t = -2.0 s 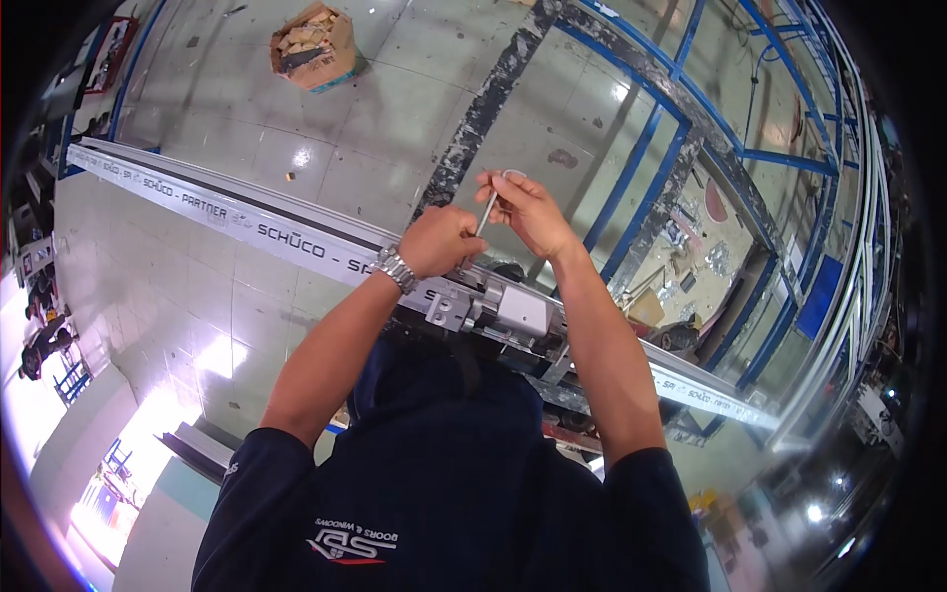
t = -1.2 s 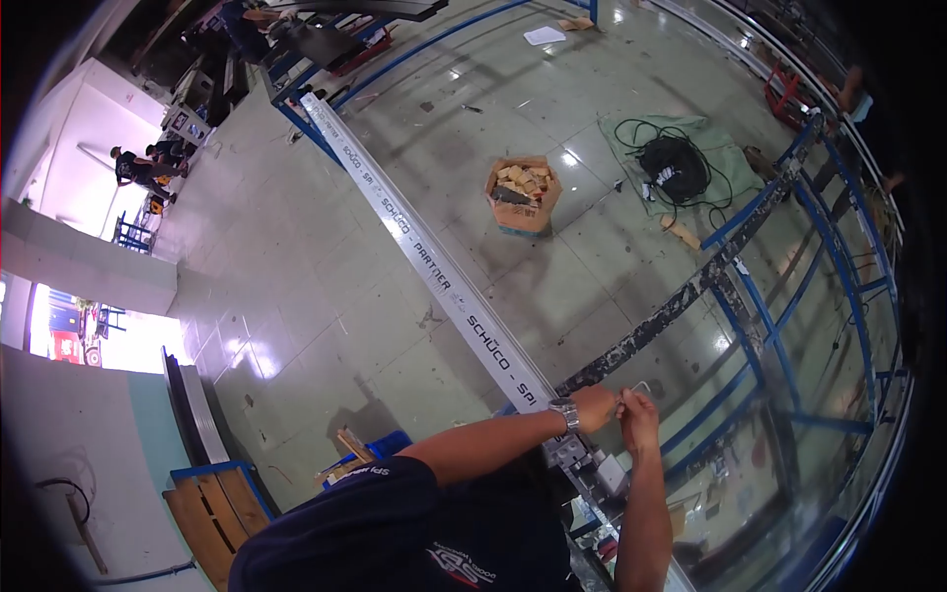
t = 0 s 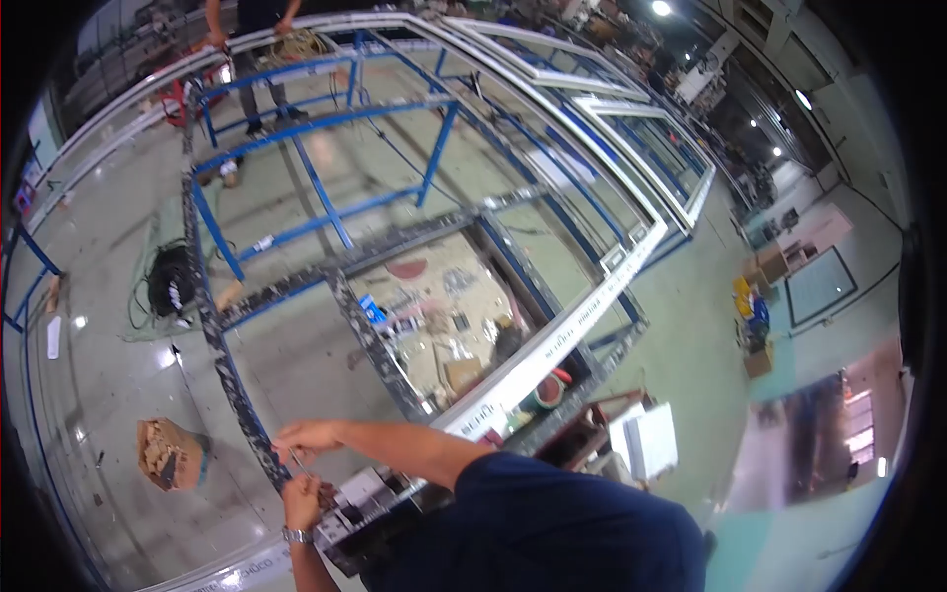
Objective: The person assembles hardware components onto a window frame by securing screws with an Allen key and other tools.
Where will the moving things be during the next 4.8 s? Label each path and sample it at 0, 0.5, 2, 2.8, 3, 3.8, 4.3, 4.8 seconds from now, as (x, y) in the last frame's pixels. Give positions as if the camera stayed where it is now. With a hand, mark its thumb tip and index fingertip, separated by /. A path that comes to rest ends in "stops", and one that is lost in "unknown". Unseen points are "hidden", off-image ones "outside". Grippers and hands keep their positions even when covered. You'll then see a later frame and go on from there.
silver Allen key: (290, 459) (297, 461) hidden (411, 456) (384, 432) (366, 461) (369, 461) (380, 459)
left hand: (317, 476)/(323, 486) (316, 479)/(322, 482) (334, 541)/(328, 520) (338, 537)/(328, 529) (329, 522)/(324, 526) (336, 507)/(333, 487) (339, 507)/(332, 489) (344, 527)/(322, 484)
right hand: (274, 441)/(280, 454) (273, 438)/(282, 449) (438, 470)/(418, 467) (421, 486)/(415, 469) (390, 455)/(391, 448) (378, 471)/(373, 464) (393, 490)/(368, 463) (408, 498)/(375, 458)

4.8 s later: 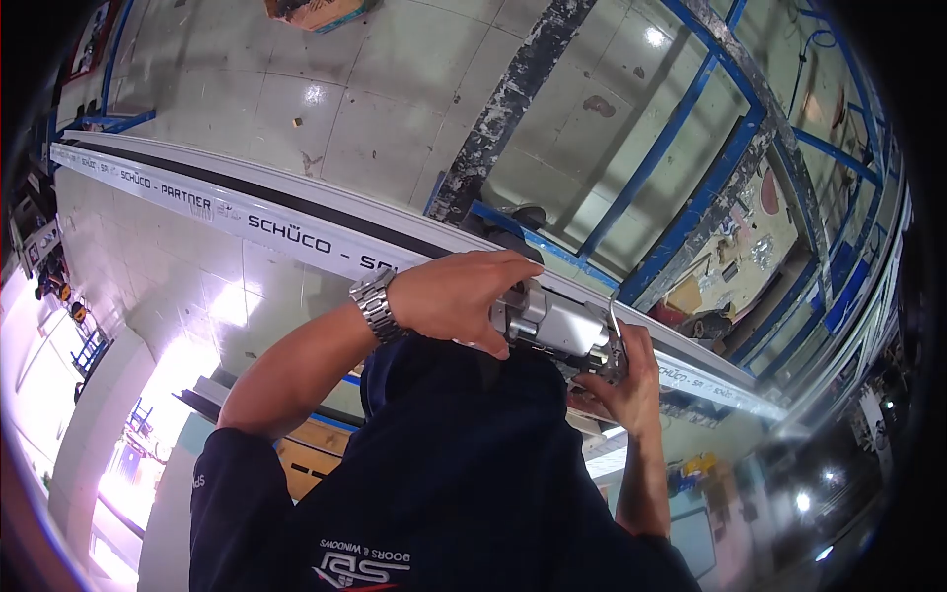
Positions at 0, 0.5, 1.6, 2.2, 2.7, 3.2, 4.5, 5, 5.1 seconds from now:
silver Allen key: (614, 321) (603, 310) (651, 326) (625, 307) (617, 348) (617, 353) (614, 275) (594, 360) (584, 369)
silver metal hinge: (559, 327) (557, 330) (561, 351) (562, 352) (573, 346) (569, 358) (568, 285) (566, 360) (566, 360)
left hand: (500, 344)/(539, 264) (497, 348)/(528, 282) (474, 364)/(522, 334) (474, 334)/(497, 321) (496, 321)/(533, 294) (509, 362)/(546, 331) (544, 268)/(530, 226) (510, 370)/(531, 352) (505, 369)/(528, 360)
right hand: (578, 382)/(614, 315) (579, 383)/(598, 308) (633, 348)/(627, 320) (628, 336)/(613, 312) (597, 384)/(631, 355) (596, 387)/(632, 355) (605, 311)/(612, 282) (596, 379)/(626, 370) (587, 380)/(617, 376)

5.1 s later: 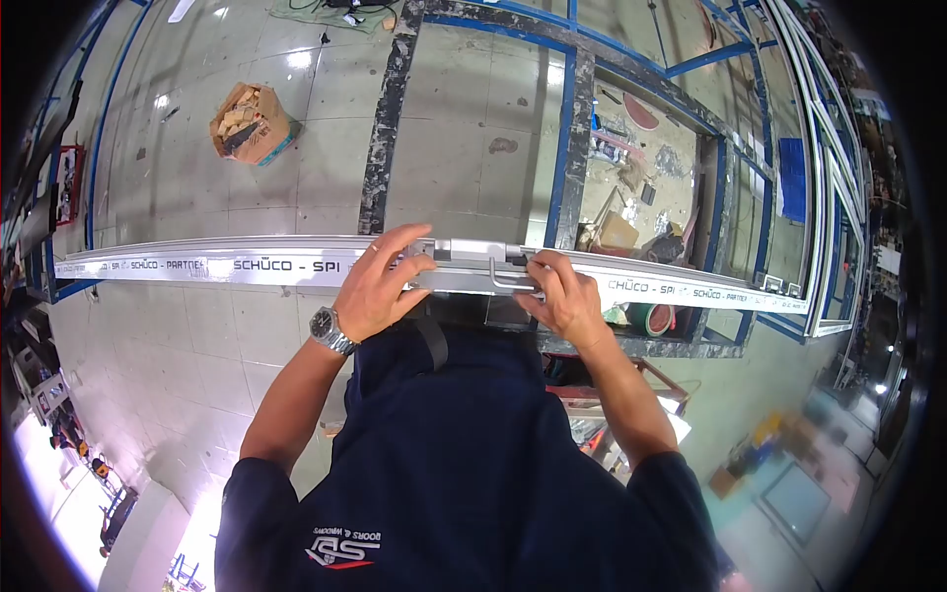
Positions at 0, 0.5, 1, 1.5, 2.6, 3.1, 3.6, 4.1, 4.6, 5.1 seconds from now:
silver Allen key: (507, 283) (512, 295) (540, 295) (550, 229) (512, 210) (512, 277) (518, 291) (544, 269) (568, 235) (514, 208)
silver metal hinge: (475, 268) (477, 272) (476, 271) (478, 257) (473, 234) (477, 267) (476, 271) (475, 273) (477, 257) (473, 233)
left hand: (428, 291)/(429, 260) (421, 295)/(435, 279) (408, 296)/(418, 269) (404, 231)/(413, 225) (445, 222)/(435, 218) (433, 289)/(431, 266) (423, 296)/(427, 272) (414, 291)/(411, 257) (433, 270)/(429, 234) (443, 217)/(428, 218)
right hand: (522, 297)/(535, 271) (517, 310)/(531, 286) (543, 302)/(547, 281) (548, 250)/(544, 251) (511, 228)/(517, 223) (525, 298)/(538, 274) (521, 304)/(537, 287) (542, 300)/(549, 270) (545, 256)/(558, 240) (505, 226)/(514, 225)

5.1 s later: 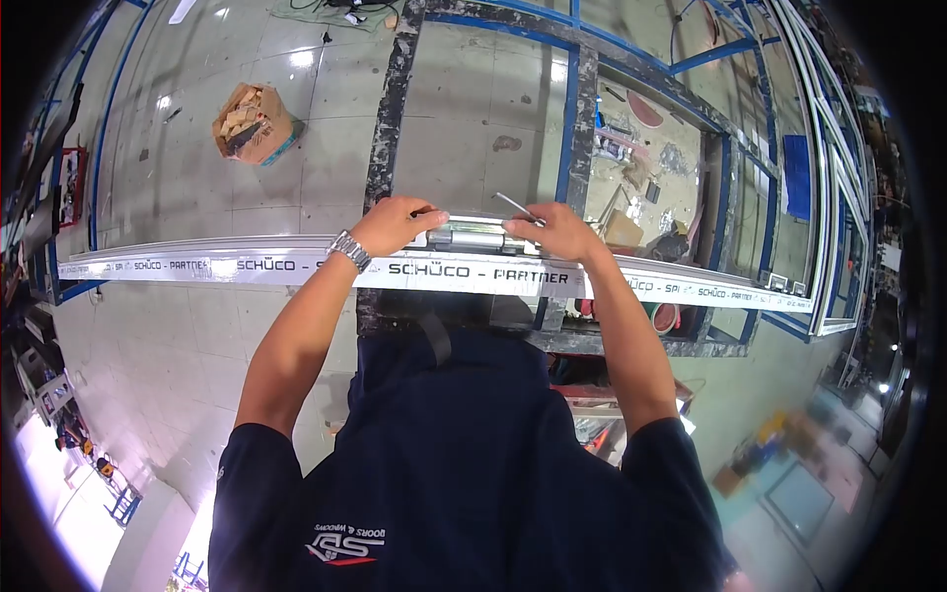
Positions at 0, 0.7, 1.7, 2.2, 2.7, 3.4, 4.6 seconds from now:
silver Allen key: (518, 207) (520, 279) (552, 273) (559, 248) (527, 210) (529, 241) (520, 255)
silver metal hinge: (476, 232) (482, 268) (481, 273) (478, 256) (479, 235) (479, 254) (480, 259)
left hand: (446, 217)/(432, 218) (433, 292)/(444, 260) (426, 297)/(424, 261) (417, 228)/(405, 238) (447, 224)/(437, 212) (440, 272)/(431, 234) (439, 276)/(434, 236)
right hand: (509, 225)/(518, 224) (519, 302)/(537, 270) (533, 299)/(553, 269) (530, 279)/(560, 239) (516, 234)/(527, 223) (524, 277)/(543, 243) (525, 282)/(545, 245)

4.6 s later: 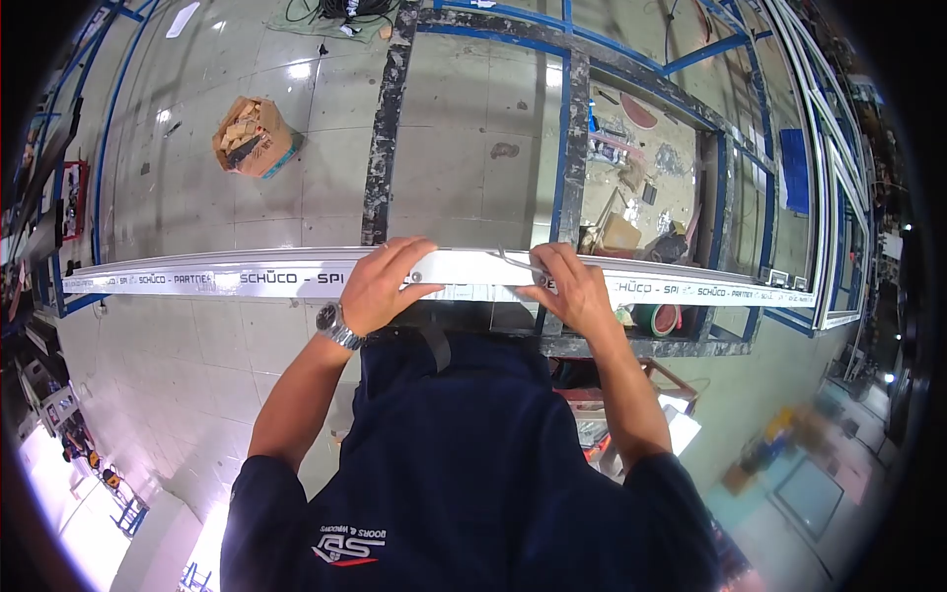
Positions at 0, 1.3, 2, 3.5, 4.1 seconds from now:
silver Allen key: (516, 262) (516, 218) (518, 270) (561, 256) (564, 278)
silver metal hinge: (476, 266) (475, 243) (475, 277) stops
left hand: (437, 285)/(430, 246) (443, 234)/(432, 226) (431, 298)/(424, 252) (406, 278)/(410, 263) (413, 308)/(410, 285)
right hand: (522, 288)/(540, 251) (510, 237)/(519, 235) (526, 298)/(542, 270) (546, 285)/(549, 269) (540, 311)/(553, 279)

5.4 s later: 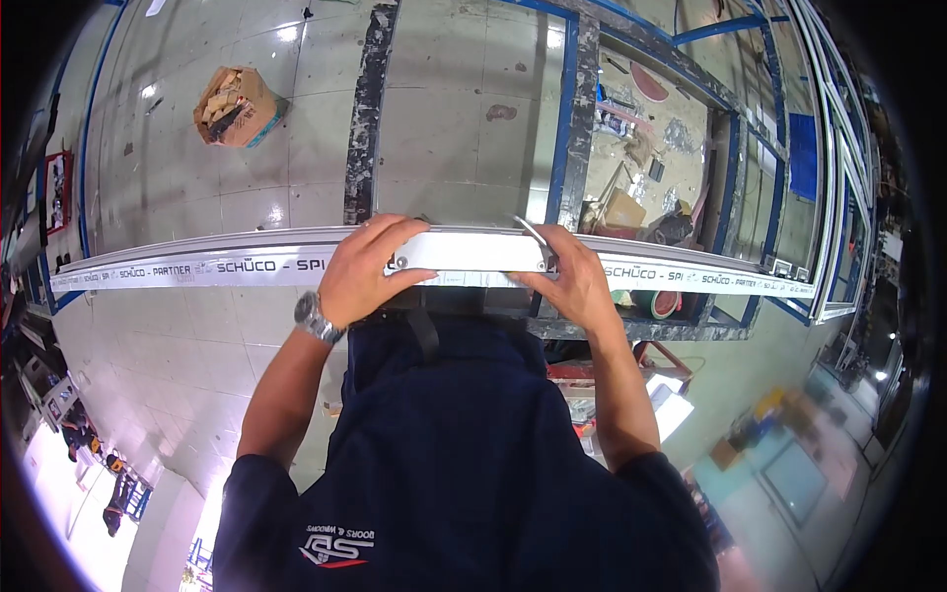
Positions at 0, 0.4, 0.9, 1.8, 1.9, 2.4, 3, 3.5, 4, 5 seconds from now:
silver Allen key: (533, 231) (519, 198) (606, 224) (550, 240) (552, 239) (507, 279) (608, 368) (565, 445) hidden hidden
silver metal hinge: (469, 250) (466, 221) (472, 221) (471, 253) (473, 252) (469, 265) stops
left hand: (427, 272)/(420, 223) (434, 210)/(420, 196) (431, 210)/(416, 187) (426, 278)/(412, 237) (422, 278)/(414, 234) (409, 301)/(411, 280) (433, 325)/(421, 284) (525, 430)/(542, 415) (494, 412)/(481, 401) (461, 403)/(447, 403)
right hand: (518, 274)/(532, 228) (508, 218)/(522, 210) (595, 237)/(578, 242) (527, 259)/(532, 248) (527, 271)/(533, 250) (512, 297)/(537, 281) (597, 385)/(594, 379) (561, 451)/(552, 453) (582, 424)/(579, 419) (561, 430)/(562, 430)

